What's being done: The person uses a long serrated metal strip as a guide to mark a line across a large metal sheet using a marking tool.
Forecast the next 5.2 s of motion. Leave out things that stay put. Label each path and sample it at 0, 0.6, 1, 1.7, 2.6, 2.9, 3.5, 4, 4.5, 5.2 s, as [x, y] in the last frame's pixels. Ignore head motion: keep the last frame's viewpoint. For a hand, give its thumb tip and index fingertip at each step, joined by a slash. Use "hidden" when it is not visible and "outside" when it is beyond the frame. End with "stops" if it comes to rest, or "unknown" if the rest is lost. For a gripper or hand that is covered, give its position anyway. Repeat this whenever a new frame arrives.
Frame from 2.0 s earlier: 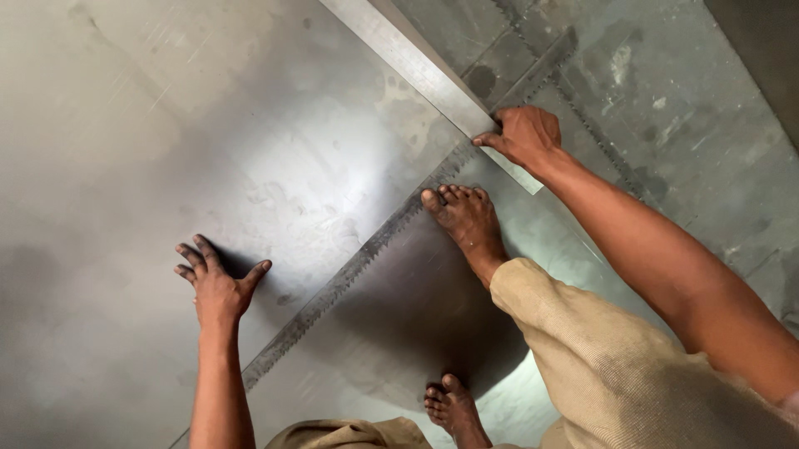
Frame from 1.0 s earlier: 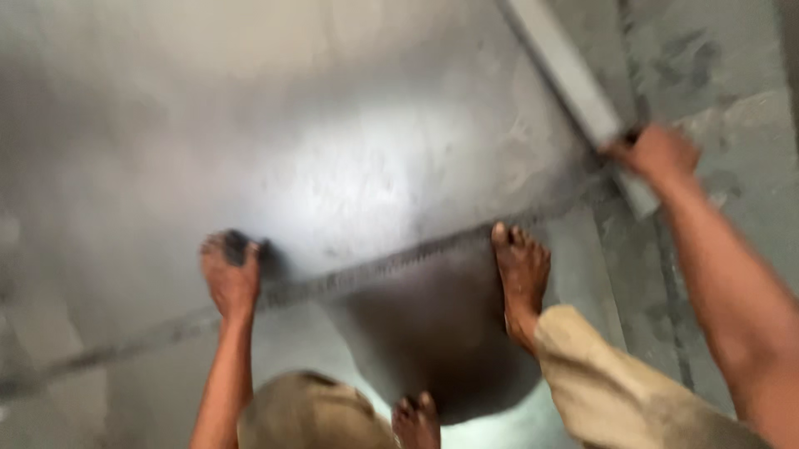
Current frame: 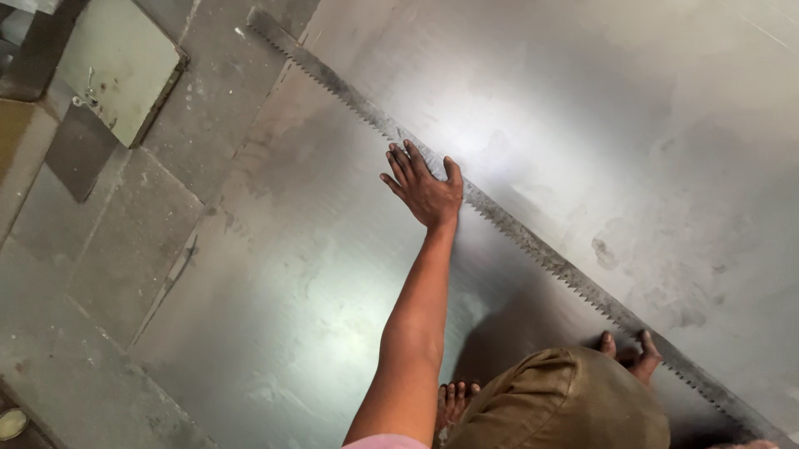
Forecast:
long serrated metal strip: [512, 228] [461, 236] [455, 237] [458, 239] [463, 233] [473, 234] [553, 233] [565, 237] [564, 240] [473, 238]
small pointed marking tool: hidden hidden hidden hidden hidden hidden [575, 136] [452, 86] [422, 43] hidden
left hand: [447, 161]/[405, 144] [410, 161]/[378, 148] [388, 152]/[366, 135] [384, 151]/[368, 137] [414, 147]/[379, 137] [424, 150]/[388, 135] [442, 140]/[405, 124] [445, 141]/[411, 123] [444, 141]/[412, 121] [411, 150]/[377, 133]
right hand: [622, 326]/[663, 322] [605, 341]/[637, 339] [614, 337]/[649, 336] [620, 339]/[657, 336] [635, 341]/[669, 337] [634, 347]/[667, 342] [586, 144]/[577, 119] [466, 88]/[456, 82] [439, 50]/[427, 40] [575, 304]/[614, 299]

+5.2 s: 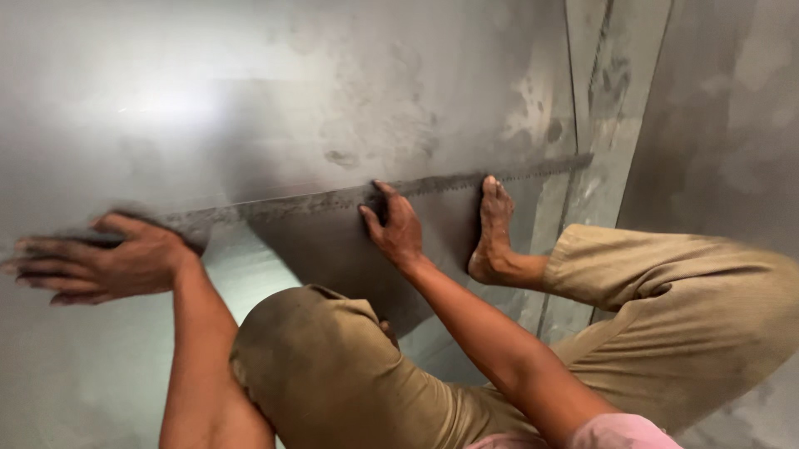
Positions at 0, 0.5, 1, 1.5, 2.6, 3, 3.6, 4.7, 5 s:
long serrated metal strip: [256, 210] [262, 212] [258, 212] [247, 206] [212, 213] [205, 216] [236, 212] [269, 218] [265, 217]
left hand: [91, 225]/[25, 246] [86, 236]/[25, 251] [91, 232]/[25, 249] [103, 211]/[38, 232] [107, 193]/[46, 205] [88, 207]/[31, 211] [79, 229]/[4, 240] [37, 241]/[24, 264] [45, 245]/[15, 268]
right hand: [362, 208]/[378, 182] [364, 208]/[380, 182] [365, 209]/[380, 182] [325, 154]/[319, 139] outside outside [292, 174]/[268, 173] [447, 195]/[461, 171] [445, 199]/[459, 176]

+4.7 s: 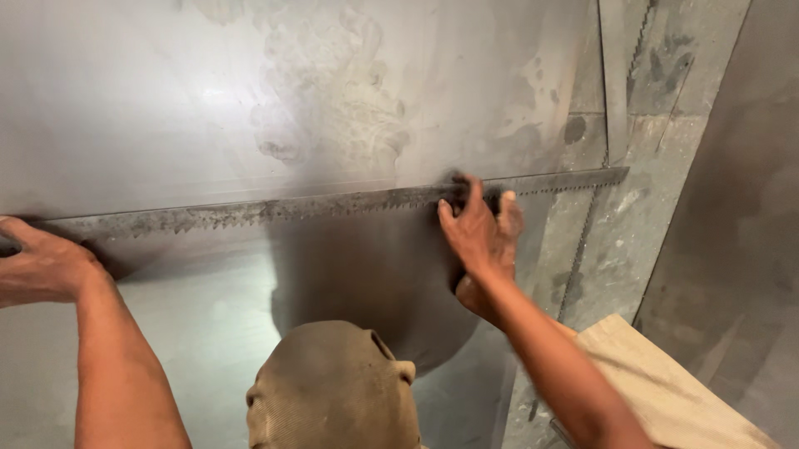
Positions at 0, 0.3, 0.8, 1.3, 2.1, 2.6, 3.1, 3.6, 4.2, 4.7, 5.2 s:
long serrated metal strip: [231, 215] [227, 213] [226, 217] [218, 217] [154, 207] [135, 211] [208, 175] [239, 245] [249, 344] [249, 342] [250, 375]
left hand: outside [6, 227]/outside [1, 236]/outside [3, 224]/outside [3, 190]/outside [10, 185]/outside [8, 180]/outside [46, 275]/outside [93, 401]/[39, 433] [102, 392]/[41, 425] [121, 424]/outside
right hand: [440, 201]/[460, 173] [440, 204]/[458, 179] [446, 206]/[460, 183] [459, 195]/[474, 176] outside outside [379, 167]/[387, 146] [397, 247]/[407, 214] [402, 303]/[417, 256] [392, 313]/[413, 267] [405, 328]/[425, 295]

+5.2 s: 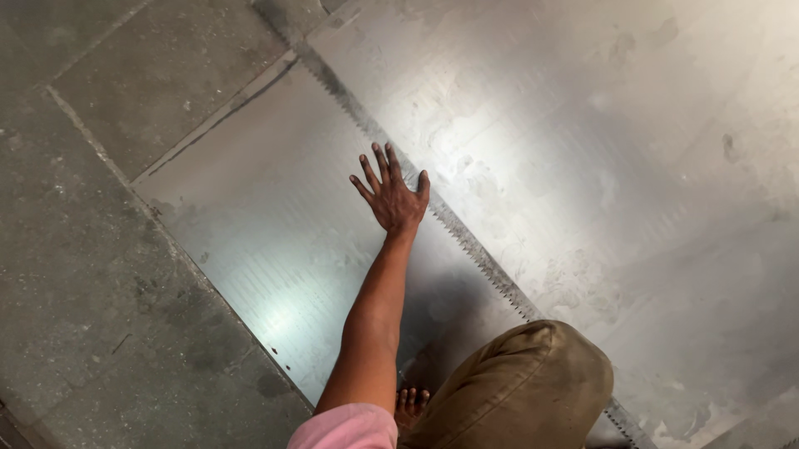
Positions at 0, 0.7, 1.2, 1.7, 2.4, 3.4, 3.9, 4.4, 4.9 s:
long serrated metal strip: [472, 247] [448, 272] [448, 272] [448, 274] [453, 273] [454, 239] [458, 247] [454, 240] [448, 234]
small pointed marking tool: hidden hidden hidden hidden hidden [466, 239] [384, 72] [340, 41] [315, 39]
left hand: [421, 174]/[384, 147] [369, 167]/[342, 145] [358, 163]/[339, 151] [357, 167]/[341, 160] [373, 171]/[357, 158] [417, 179]/[388, 151] [420, 179]/[391, 152] [421, 179]/[393, 154] [415, 176]/[393, 154]
right hand: [570, 352]/[603, 350] [544, 408]/[574, 414] [543, 402]/[579, 410] [545, 407]/[576, 413] [549, 411]/[579, 417] [480, 248]/[472, 227] [397, 77]/[389, 73] [353, 48]/[343, 38] [333, 37]/[319, 35]

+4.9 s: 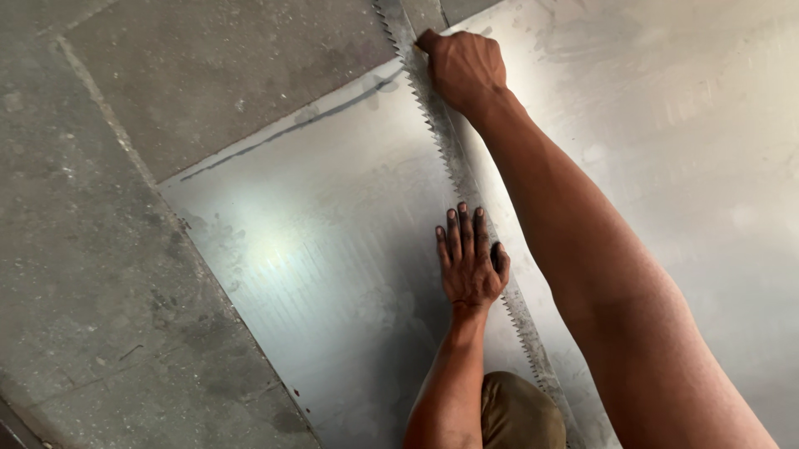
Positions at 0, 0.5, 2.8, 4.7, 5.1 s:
long serrated metal strip: [526, 331] [526, 333] [503, 352] [479, 332] [517, 341]
left hand: [497, 244]/[478, 210] [497, 244]/[478, 209] [442, 216]/[422, 191] unknown
right hand: [443, 50]/[424, 38] [462, 125]/[472, 129] outside outside outside/[636, 443]

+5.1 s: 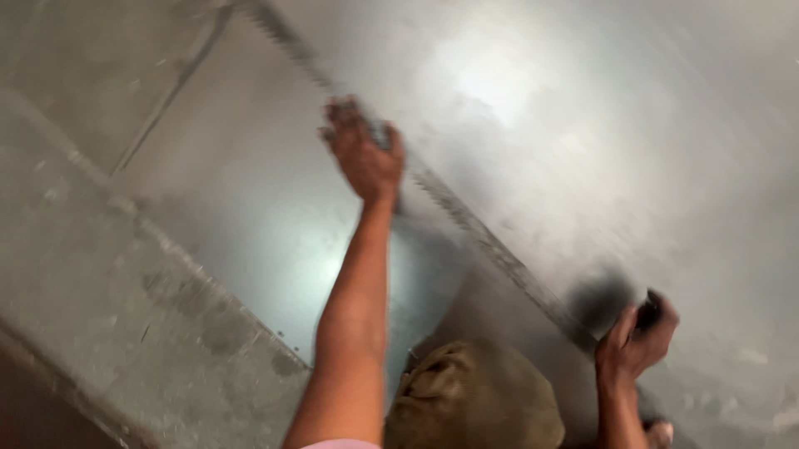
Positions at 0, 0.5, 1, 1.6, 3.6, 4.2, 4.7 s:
long serrated metal strip: [468, 222] [466, 216] [447, 195] [457, 205] [459, 243] [449, 237] [449, 236]
small pointed marking tool: hidden [368, 33] outside [575, 292] hidden hidden hidden
left hand: [385, 123]/[346, 98] [398, 124]/[359, 98] [404, 123]/[368, 96] [396, 121]/[366, 95] [337, 119]/[327, 132] [324, 117]/[313, 118] [333, 116]/[321, 118]
right hand: [629, 301]/[641, 291] [392, 35]/[379, 27] outside [587, 301]/[558, 271] [604, 392]/[636, 388] [585, 389]/[620, 391] [581, 389]/[613, 390]

